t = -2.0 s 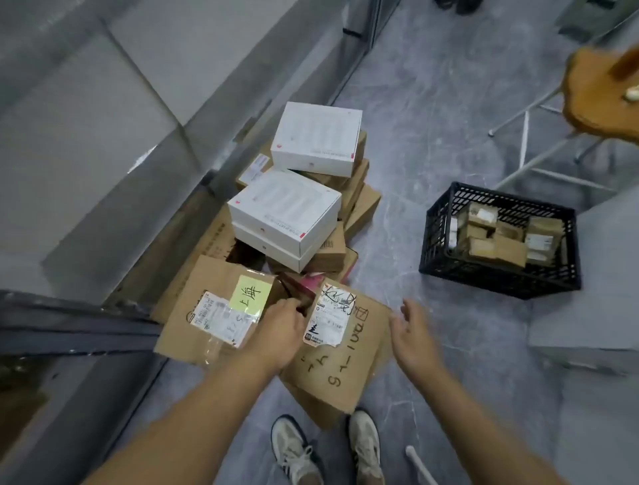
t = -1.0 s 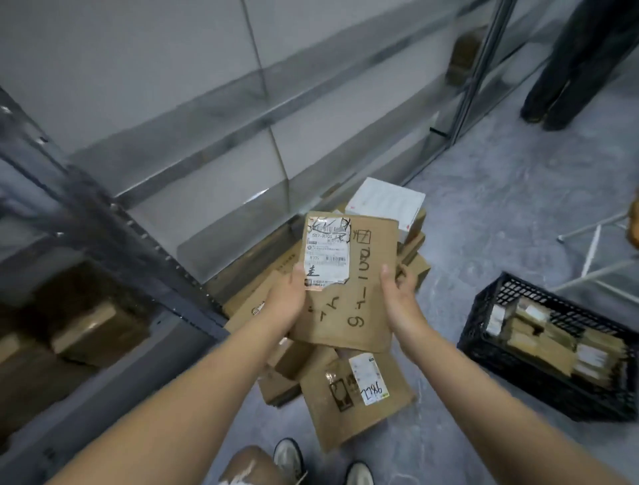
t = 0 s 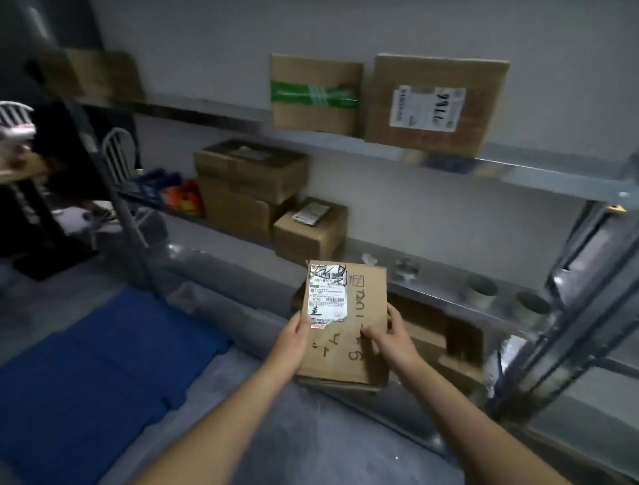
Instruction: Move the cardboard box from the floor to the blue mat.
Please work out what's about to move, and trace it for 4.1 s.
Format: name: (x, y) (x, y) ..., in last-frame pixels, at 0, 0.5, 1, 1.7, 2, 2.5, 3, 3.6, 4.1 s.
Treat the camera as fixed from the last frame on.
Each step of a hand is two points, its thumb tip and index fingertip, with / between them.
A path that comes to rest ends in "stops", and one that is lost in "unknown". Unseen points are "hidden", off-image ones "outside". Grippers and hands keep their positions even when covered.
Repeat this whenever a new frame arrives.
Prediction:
cardboard box with handwriting and scribbled label: (343, 324) (203, 266) (84, 258) outside outside outside outside (8, 356) outside
left hand: (309, 312)/(318, 313) (164, 266)/(174, 262) (40, 266)/(47, 260) outside outside outside outside outside outside
right hand: (365, 328)/(381, 302) (219, 261)/(226, 238) (106, 249)/(111, 236) (15, 258)/(15, 252) (7, 249)/outside outside (17, 313)/(9, 311) (33, 348)/(22, 345) (9, 317)/(18, 312)

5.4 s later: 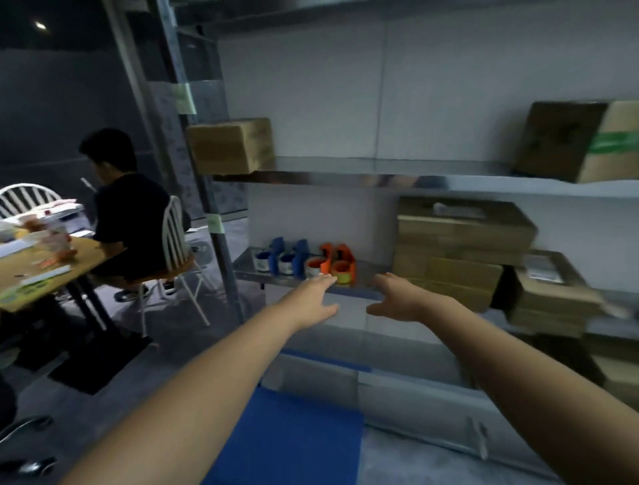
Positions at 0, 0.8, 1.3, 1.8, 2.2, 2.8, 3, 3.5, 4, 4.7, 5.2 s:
left hand: (339, 304)/(333, 273) outside outside outside outside outside outside outside outside outside outside
right hand: (365, 309)/(366, 281) outside outside outside outside outside outside unknown

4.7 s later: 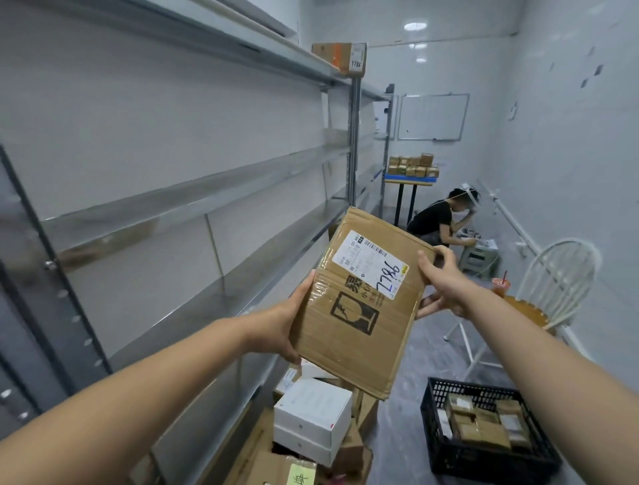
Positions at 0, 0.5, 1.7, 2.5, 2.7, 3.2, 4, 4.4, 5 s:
cardboard box with fragile glass symbol: (363, 302) (326, 278) (228, 357) hidden hidden hidden hidden hidden hidden
left hand: (307, 361)/(317, 268) (259, 321)/(269, 266) (80, 376)/(93, 353) unknown
right hand: (415, 253)/(428, 245) (376, 229)/(393, 225) (301, 302)/(295, 303) unknown

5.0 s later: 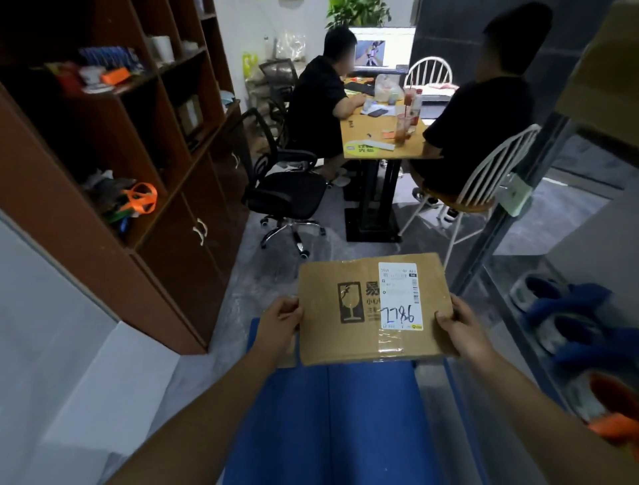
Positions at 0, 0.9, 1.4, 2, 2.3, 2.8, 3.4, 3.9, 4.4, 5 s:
cardboard box with fragile glass symbol: (376, 309) (339, 304) (334, 332) (335, 336) (335, 336) (335, 336) (335, 336) hidden hidden hidden
left hand: (297, 311)/(301, 309) (301, 301)/(307, 293) (307, 335)/(304, 323) (315, 318)/(318, 308) (342, 275)/(340, 259) (322, 225)/(328, 198) (428, 444)/(489, 383) unknown
right hand: (438, 312)/(442, 292) (374, 316)/(377, 303) (363, 341)/(366, 328) (346, 336)/(351, 326) (354, 276)/(364, 262) (346, 227)/(365, 208) outside unknown

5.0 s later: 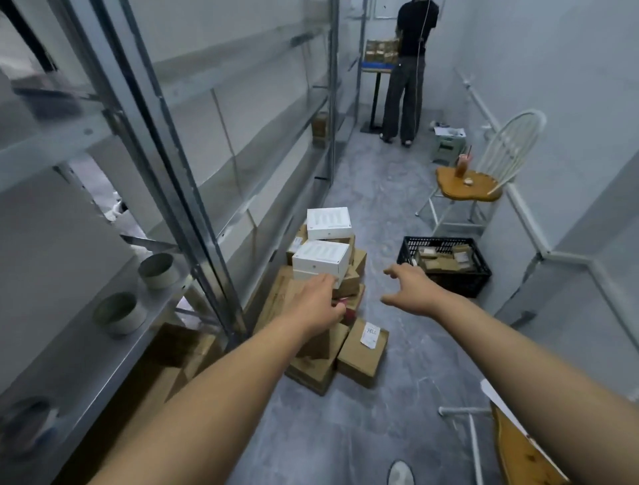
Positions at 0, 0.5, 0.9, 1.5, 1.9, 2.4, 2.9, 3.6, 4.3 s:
plain cardboard box with 7786 label: (363, 351) (363, 351) (363, 351) (363, 350) (368, 340) (371, 249) (360, 192) (273, 274) outside
left hand: (346, 304)/(340, 280) (381, 253)/(373, 246) (362, 293)/(356, 290) (351, 358)/(342, 367) (363, 350)/(359, 358) (356, 249)/(345, 243) (368, 207)/(328, 173) (271, 304)/(230, 293) unknown
right hand: (379, 297)/(384, 271) (401, 258)/(400, 246) (381, 284)/(380, 276) (369, 324)/(370, 318) (380, 317)/(375, 320) (387, 220)/(385, 225) (379, 155)/(376, 169) (317, 246)/(293, 248) outside

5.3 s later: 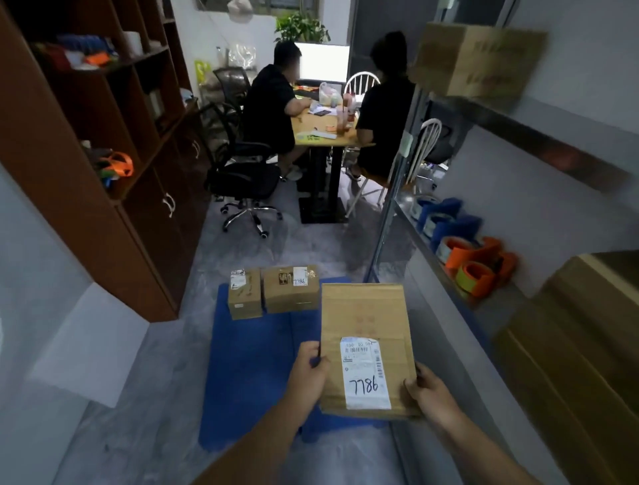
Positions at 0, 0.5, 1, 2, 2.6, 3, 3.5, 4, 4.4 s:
plain cardboard box with 7786 label: (366, 348) (356, 277) (345, 270) (335, 285) (335, 290) (335, 290) (335, 290) hidden hidden
left hand: (328, 356)/(328, 348) (333, 283)/(322, 265) (330, 282)/(322, 275) (331, 299)/(328, 295) (317, 222)/(305, 215) (318, 174)/(307, 158) (339, 200)/(345, 178) (534, 404)/(575, 358) unknown
right hand: (405, 378)/(402, 363) (367, 296)/(377, 278) (358, 281)/(357, 273) (346, 296)/(342, 290) (332, 228)/(327, 223) (344, 177)/(342, 167) (366, 219)/(370, 210) (573, 438)/(603, 404) unknown

